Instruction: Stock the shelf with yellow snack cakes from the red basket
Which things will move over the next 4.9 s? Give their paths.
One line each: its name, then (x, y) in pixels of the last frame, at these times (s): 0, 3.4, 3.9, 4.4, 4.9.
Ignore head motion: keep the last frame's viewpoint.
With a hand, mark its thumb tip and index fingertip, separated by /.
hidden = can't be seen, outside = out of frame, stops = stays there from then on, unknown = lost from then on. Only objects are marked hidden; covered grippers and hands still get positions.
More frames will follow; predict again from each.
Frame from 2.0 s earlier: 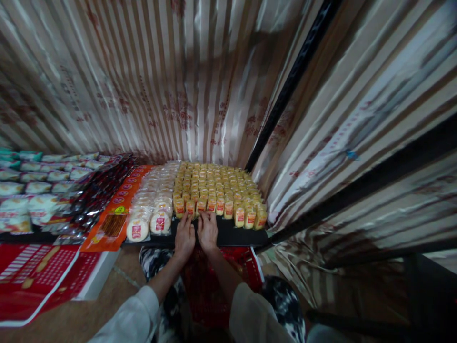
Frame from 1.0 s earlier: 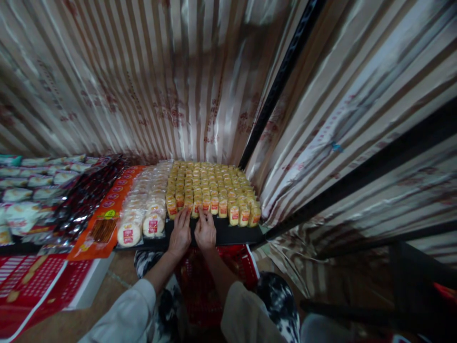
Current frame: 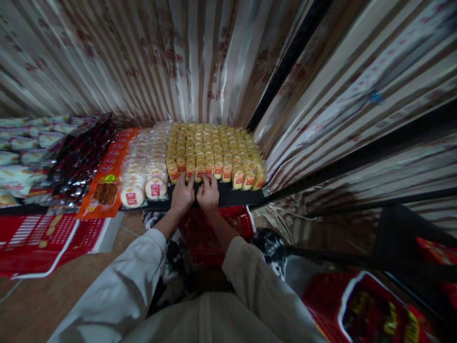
yellow snack cake with red label: hidden (211, 236) (217, 237) (217, 228) (223, 216)
left hand: (191, 188)/(194, 174) (200, 238)/(204, 226) (209, 234)/(210, 228) (208, 227)/(210, 233) (215, 225)/(218, 225)

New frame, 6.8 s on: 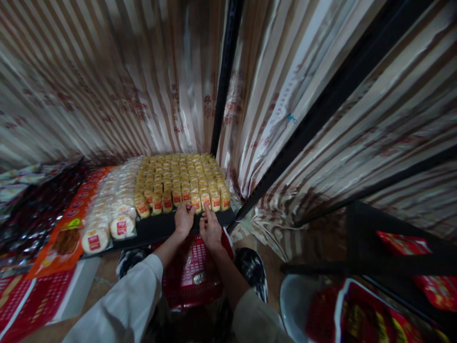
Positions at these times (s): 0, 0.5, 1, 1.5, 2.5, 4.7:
left hand: (193, 206)/(191, 207) (195, 210)/(194, 205) (195, 213)/(195, 204) (195, 213)/(196, 206) (195, 213)/(199, 207) (174, 249)/(183, 254)
right hand: (203, 220)/(204, 204) (204, 221)/(205, 204) (204, 219)/(204, 202) (204, 218)/(204, 201) (203, 217)/(205, 201) (190, 272)/(182, 263)

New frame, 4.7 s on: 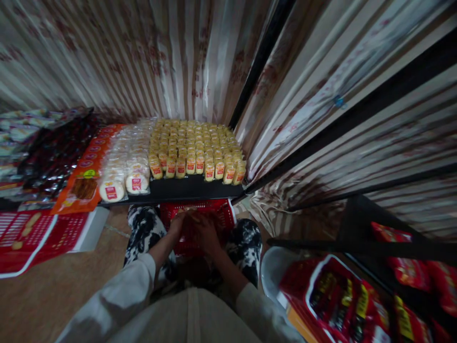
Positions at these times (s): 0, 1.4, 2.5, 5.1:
yellow snack cake with red label: hidden (199, 197) (199, 172) (200, 170)
left hand: (183, 211)/(191, 216) (201, 203)/(198, 199) (197, 175)/(195, 172) (193, 235)/(197, 230)
right hand: (197, 230)/(190, 223) (205, 202)/(206, 196) (213, 185)/(213, 170) (197, 231)/(198, 229)

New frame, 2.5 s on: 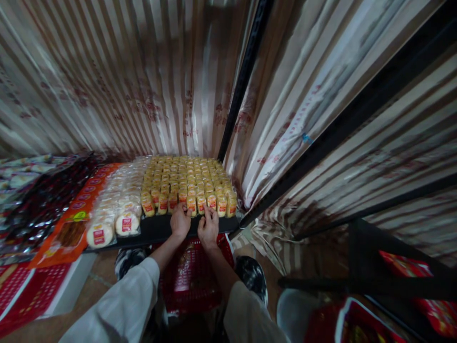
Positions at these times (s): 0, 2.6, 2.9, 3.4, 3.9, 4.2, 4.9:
yellow snack cake with red label: hidden hidden hidden (183, 269) (179, 259) (178, 250) (180, 209)
left hand: (188, 210)/(186, 206) (186, 282)/(191, 274) (189, 283)/(194, 271) (187, 277)/(182, 273) (174, 263)/(170, 256) (173, 250)/(172, 239) (177, 209)/(179, 199)
right hand: (205, 219)/(203, 204) (191, 276)/(193, 273) (191, 272)/(190, 274) (186, 260)/(187, 260) (189, 255)/(191, 254) (187, 254)/(190, 250) (194, 221)/(189, 207)

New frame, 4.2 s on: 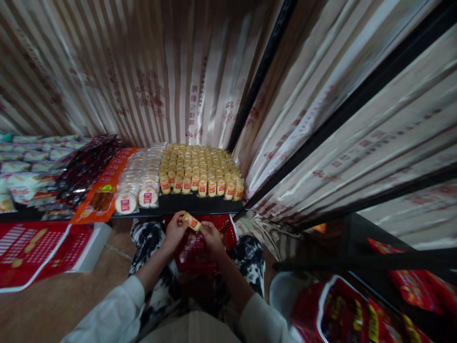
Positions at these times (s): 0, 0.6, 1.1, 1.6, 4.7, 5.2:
yellow snack cake with red label: (192, 222) (195, 188) stops
left hand: (188, 221)/(186, 214) (193, 188)/(194, 181) (193, 187)/(193, 180) (194, 189)/(196, 183) (192, 251)/(188, 247) (181, 253)/(180, 248)
right hand: (199, 226)/(201, 224) (206, 200)/(202, 188) (206, 201)/(204, 189) (205, 201)/(204, 189) (193, 249)/(194, 243) (182, 263)/(182, 255)

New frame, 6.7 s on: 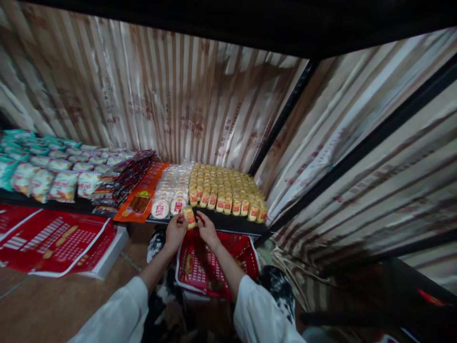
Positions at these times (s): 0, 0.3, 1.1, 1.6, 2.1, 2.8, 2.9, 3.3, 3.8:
yellow snack cake with red label: (189, 217) (185, 216) (183, 216) (191, 208) (196, 200) (199, 195) stops
left hand: (187, 218)/(185, 217) (184, 217)/(181, 216) (181, 217)/(179, 215) (189, 209)/(187, 206) (194, 202)/(192, 199) (196, 198)/(195, 193) (197, 198)/(196, 194) (197, 199)/(198, 197) (198, 201)/(198, 200)
right hand: (198, 220)/(195, 211) (194, 214)/(193, 203) (193, 212)/(190, 202) (202, 212)/(197, 202) (204, 213)/(200, 202) (204, 213)/(202, 203) (204, 213)/(202, 203) (205, 212)/(204, 202) (205, 211)/(206, 200)

